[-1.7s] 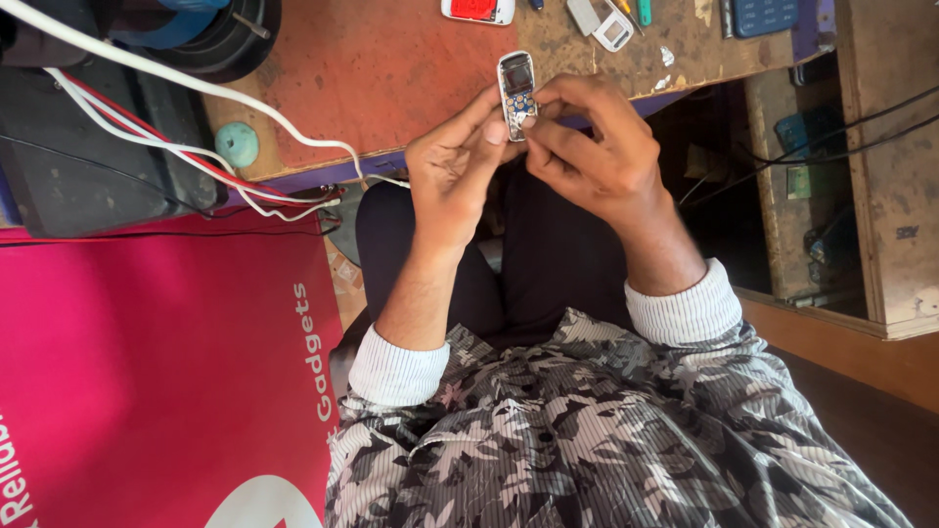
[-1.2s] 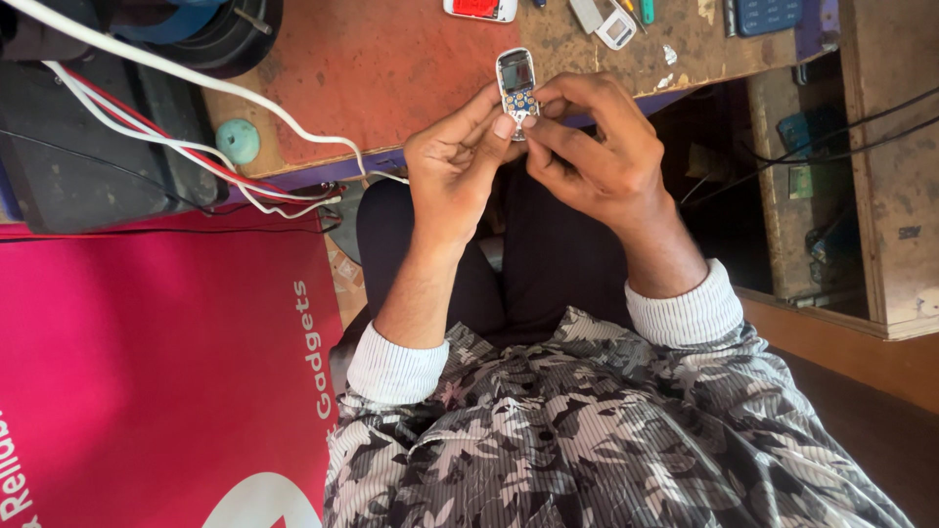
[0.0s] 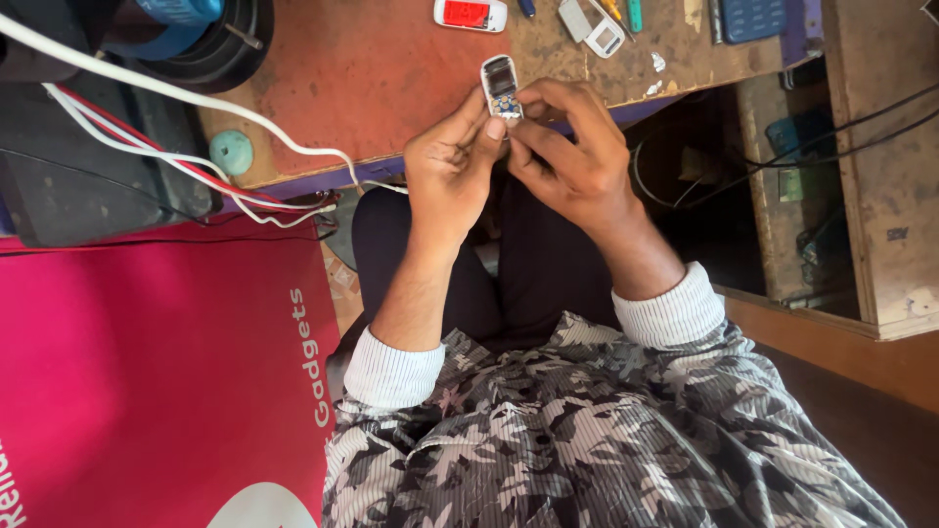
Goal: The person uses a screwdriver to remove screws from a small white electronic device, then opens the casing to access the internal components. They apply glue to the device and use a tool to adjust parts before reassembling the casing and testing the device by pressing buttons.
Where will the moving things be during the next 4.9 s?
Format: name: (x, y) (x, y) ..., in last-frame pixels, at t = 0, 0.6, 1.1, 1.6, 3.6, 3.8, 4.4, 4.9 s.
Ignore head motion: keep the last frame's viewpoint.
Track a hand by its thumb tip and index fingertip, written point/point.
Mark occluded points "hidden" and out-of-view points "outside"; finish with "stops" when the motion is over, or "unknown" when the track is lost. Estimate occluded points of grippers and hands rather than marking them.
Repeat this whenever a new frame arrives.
small white phone body with exposed circuit board: (502, 91) (507, 98) (512, 96) (510, 98) (475, 81) stops
silver precision screwdriver: (716, 21) (716, 21) (716, 21) (716, 21) hidden (702, 18) (556, 129) (545, 126)
left hand: (501, 121)/(491, 73) (502, 131)/(498, 80) (507, 135)/(496, 87) (508, 130)/(500, 77) (456, 88)/(461, 70) stops
right hand: (512, 130)/(516, 120) (530, 135)/(551, 103) (522, 138)/(531, 112) (522, 130)/(524, 117) unknown

